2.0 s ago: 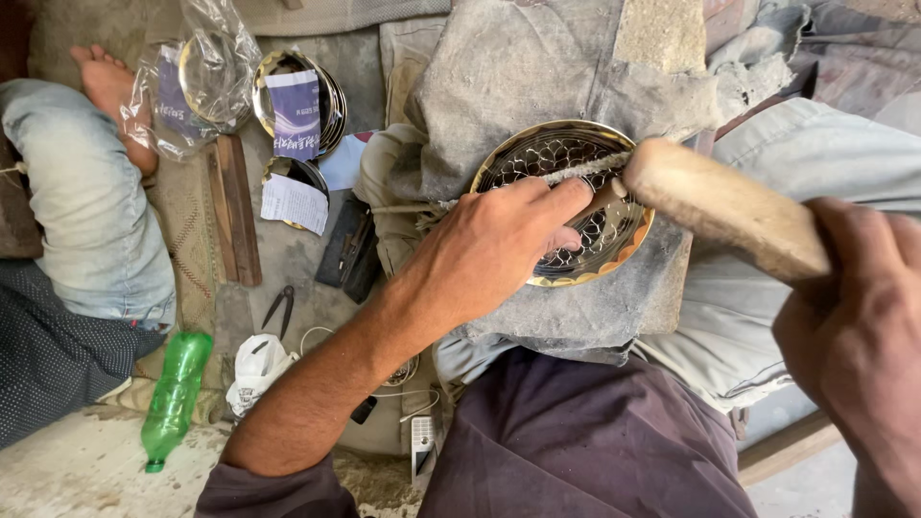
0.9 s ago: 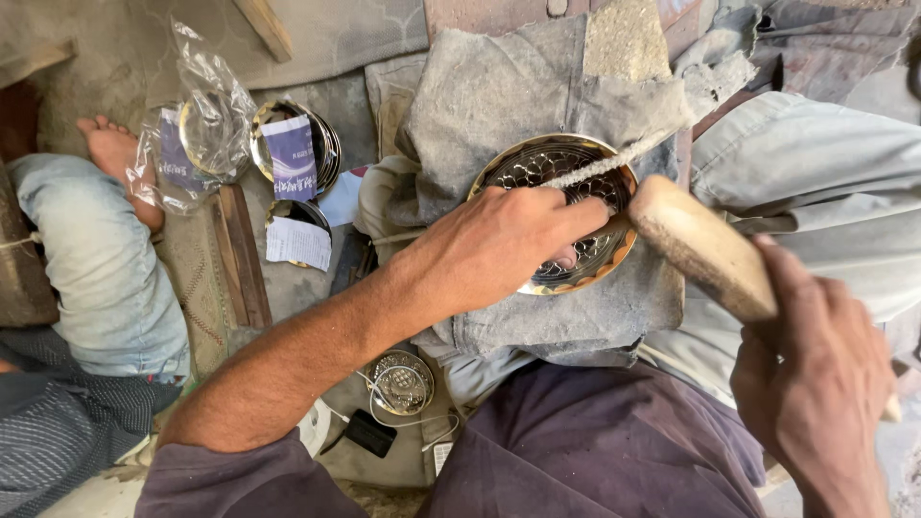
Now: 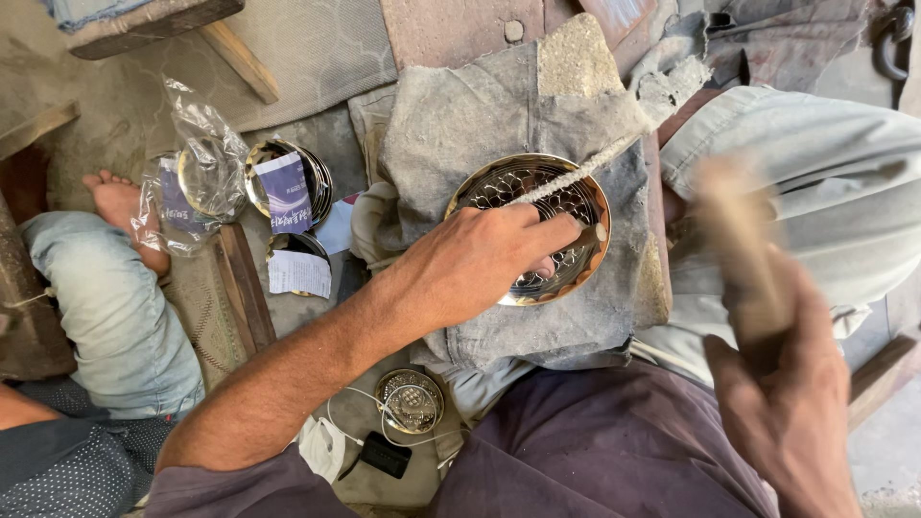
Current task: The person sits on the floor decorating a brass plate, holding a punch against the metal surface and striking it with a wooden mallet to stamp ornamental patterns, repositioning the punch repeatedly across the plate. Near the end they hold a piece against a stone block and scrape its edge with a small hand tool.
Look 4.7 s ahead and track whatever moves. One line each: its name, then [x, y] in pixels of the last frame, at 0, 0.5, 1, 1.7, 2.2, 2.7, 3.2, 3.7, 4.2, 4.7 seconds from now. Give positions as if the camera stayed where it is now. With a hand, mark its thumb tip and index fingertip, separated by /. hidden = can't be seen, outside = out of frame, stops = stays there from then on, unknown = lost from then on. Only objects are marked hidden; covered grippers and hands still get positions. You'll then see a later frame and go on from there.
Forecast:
wooden mallet: [751, 273] [711, 281] [833, 222] [741, 272] [695, 280] [736, 280] [694, 294] [612, 113] [710, 111] [753, 99]
small punch tool: [591, 235] [595, 238] [587, 224] [592, 235] [592, 244] [602, 236] [611, 252] [441, 220] [445, 236] [525, 240]
left hand: [552, 265]/[565, 235] [547, 259]/[572, 234] [554, 253]/[568, 223] [544, 249]/[566, 234] [547, 254]/[574, 237] [565, 255]/[596, 225] [560, 245]/[583, 238] [465, 243]/[442, 211] [470, 252]/[447, 246] [563, 249]/[539, 251]
right hand: [713, 340]/[779, 257] [755, 335]/[757, 267] [761, 318]/[781, 251] [705, 336]/[767, 264] [722, 357]/[739, 281] [734, 353]/[775, 278] [717, 344]/[731, 277] [612, 182]/[634, 127] [670, 201]/[717, 153] [778, 194]/[789, 105]

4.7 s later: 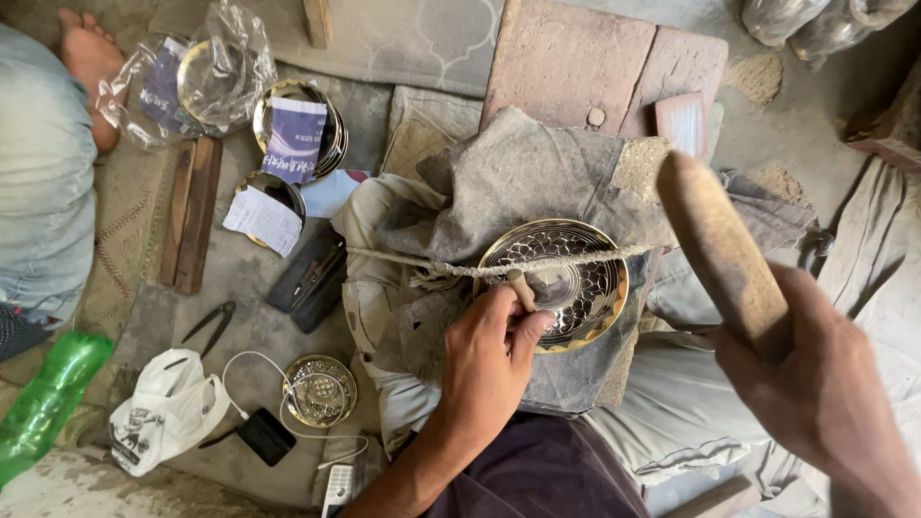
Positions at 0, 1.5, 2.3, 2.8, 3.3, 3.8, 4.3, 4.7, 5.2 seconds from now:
wooden mallet: [731, 259] [674, 131] [647, 161] [625, 244] [610, 261] [634, 266] [696, 246] [618, 235] [626, 240]
right hand: [723, 338]/[752, 275] [704, 210]/[689, 146] [714, 221]/[668, 174] [726, 234]/[673, 185] [712, 271]/[679, 222] [731, 284]/[705, 251] [795, 276]/[762, 209] [716, 224]/[652, 170] [734, 237]/[688, 183]

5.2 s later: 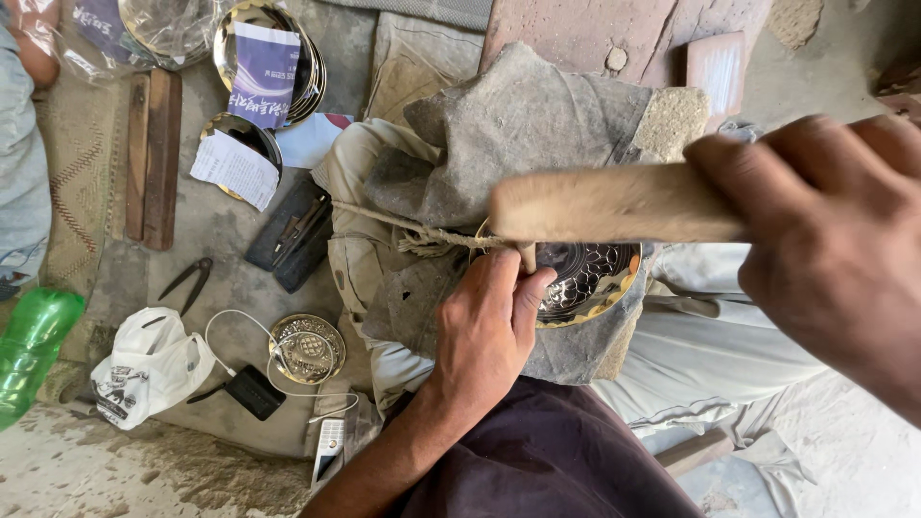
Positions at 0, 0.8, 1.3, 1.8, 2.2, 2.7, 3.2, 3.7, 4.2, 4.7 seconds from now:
wooden mallet: [640, 204] [645, 238] [697, 215] [676, 171] [637, 200] [716, 136] [727, 112] [651, 180] [648, 211] [661, 226]
small punch tool: [528, 258] [530, 264] [511, 266] [521, 249] [523, 249] [522, 251] [520, 251] [520, 251] [519, 252] [481, 265]
left hand: [550, 275]/[525, 272] [549, 275]/[527, 243] [538, 276]/[516, 246] [550, 264]/[522, 251] [549, 266]/[524, 246] [548, 269]/[524, 246] [546, 268]/[523, 247] [546, 269]/[522, 248] [544, 271]/[519, 242] [516, 272]/[498, 265]
right hand: [762, 205]/[718, 140] [752, 245]/[730, 191] [804, 264]/[786, 188] [749, 256]/[760, 143] [768, 244]/[747, 143] [757, 236]/[765, 125] [760, 233]/[739, 116] [773, 235]/[715, 149] [768, 225]/[724, 154] [791, 251]/[743, 170]

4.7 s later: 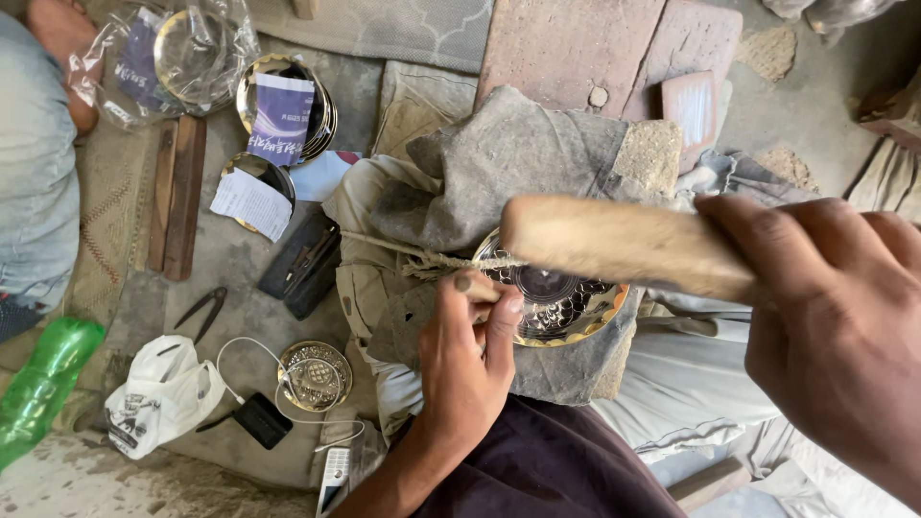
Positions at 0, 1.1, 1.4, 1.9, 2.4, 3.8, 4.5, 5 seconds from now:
wooden mallet: [648, 248] [595, 236] [587, 201] [601, 246] [600, 251] [598, 257] [576, 228] [598, 254]
small punch tool: [479, 288] [513, 289] [513, 284] [518, 291] [518, 291] [507, 304] [511, 284] [517, 291]
left hand: [513, 294]/[496, 288] [541, 296]/[512, 282] [542, 298]/[520, 288] [545, 298]/[515, 280] [543, 297]/[517, 285] [535, 294]/[504, 274] [542, 292]/[516, 284] [544, 295]/[518, 293]
right hand: [771, 268]/[718, 194] [709, 221]/[638, 160] [715, 224]/[666, 149] [704, 225]/[645, 185] [700, 233]/[648, 194] [728, 244]/[635, 189] [710, 235]/[636, 189] [720, 253]/[649, 198]

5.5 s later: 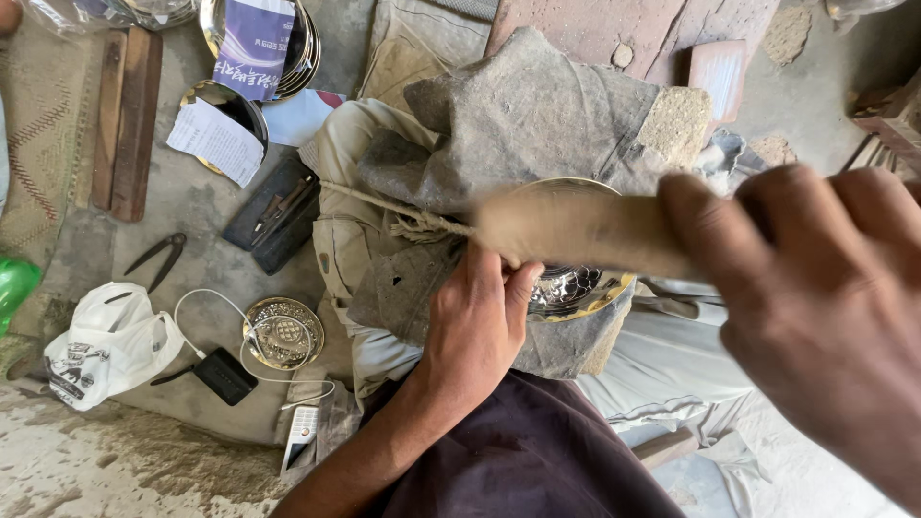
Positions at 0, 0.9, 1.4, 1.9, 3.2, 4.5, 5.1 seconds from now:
wooden mallet: [612, 233] [627, 246] [644, 217] [638, 203] [674, 199] [716, 210] [716, 220]
small punch tool: [511, 263] [510, 253] [510, 248] [517, 244] [523, 243] [525, 243] [528, 248]
left hand: [534, 268]/[512, 259] [536, 266]/[514, 234] [535, 265]/[512, 250] [542, 264]/[518, 234] [545, 265]/[523, 238] [548, 263]/[525, 231] [547, 274]/[524, 265]
right hand: [733, 243]/[682, 173] [742, 251]/[694, 189] [746, 208]/[682, 143] [771, 210]/[735, 116] [758, 231]/[747, 160] [782, 262]/[761, 182] [836, 263]/[803, 183]

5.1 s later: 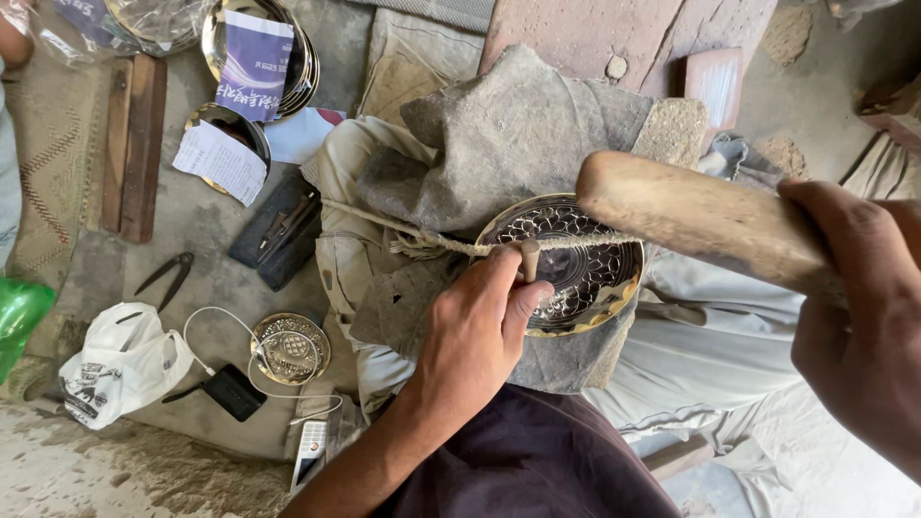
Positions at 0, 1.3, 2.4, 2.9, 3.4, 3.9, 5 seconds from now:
wooden mallet: [719, 227] [771, 151] [767, 148] [675, 240] [685, 207] [701, 213] [693, 238]
small punch tool: [530, 260] [545, 262] [550, 259] [551, 265] [538, 261] [544, 259] [561, 252]
left hand: [549, 286]/[525, 277] [556, 292]/[541, 258] [559, 290]/[547, 256] [555, 292]/[546, 251] [547, 290]/[533, 255] [549, 294]/[535, 261] [551, 296]/[544, 256]
right hand: [845, 269]/[807, 188] [738, 276]/[771, 174] [740, 252]/[751, 170] [783, 259]/[756, 191] [782, 260]/[761, 179] [774, 266]/[738, 219] [742, 311]/[758, 242]

